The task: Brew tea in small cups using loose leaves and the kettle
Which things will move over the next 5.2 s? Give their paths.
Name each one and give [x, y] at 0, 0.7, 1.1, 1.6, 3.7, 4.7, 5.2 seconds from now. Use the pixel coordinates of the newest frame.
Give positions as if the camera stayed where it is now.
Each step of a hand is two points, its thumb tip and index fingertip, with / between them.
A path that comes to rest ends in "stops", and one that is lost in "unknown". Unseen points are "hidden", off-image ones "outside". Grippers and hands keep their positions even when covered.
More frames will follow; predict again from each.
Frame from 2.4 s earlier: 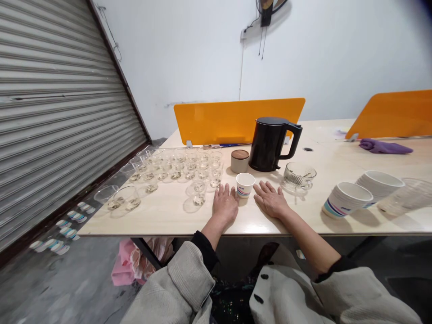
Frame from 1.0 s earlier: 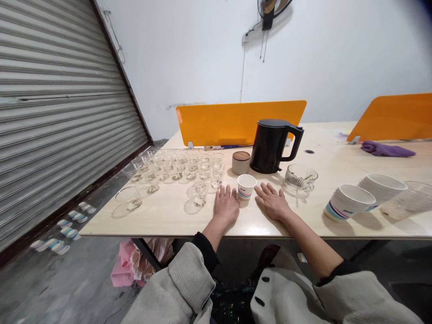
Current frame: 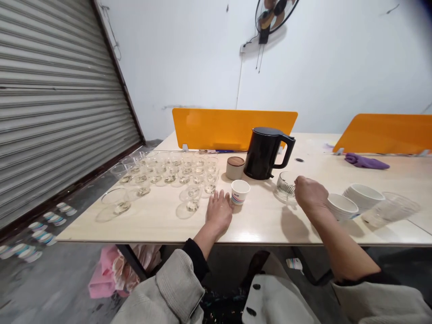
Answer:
small metal spoon: [292, 185] [247, 184] [244, 187] [241, 189] [292, 187] stops
left hand: [231, 205]/[228, 194] [243, 201]/[231, 177] [243, 200]/[238, 186] [246, 202]/[236, 187] unknown
right hand: [299, 181]/[298, 184] [263, 182]/[255, 180] [253, 185]/[245, 187] [250, 186]/[244, 186] [289, 191]/[294, 183] [247, 210]/[251, 195] [247, 210]/[251, 195]

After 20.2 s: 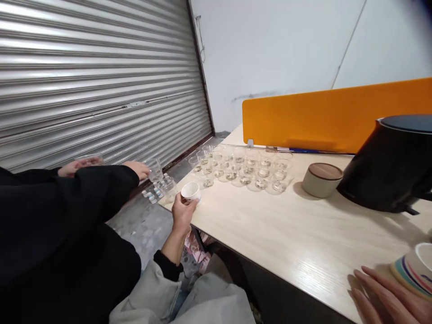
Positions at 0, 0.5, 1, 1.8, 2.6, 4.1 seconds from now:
striped paper cup: [416, 270] [416, 270] [416, 270] [338, 230] [306, 233] [308, 226]
left hand: [198, 198]/[189, 192] [200, 191]/[191, 185] [202, 208]/[186, 195] [263, 231]/[265, 219] [264, 232]/[266, 220] [314, 240]/[303, 220]

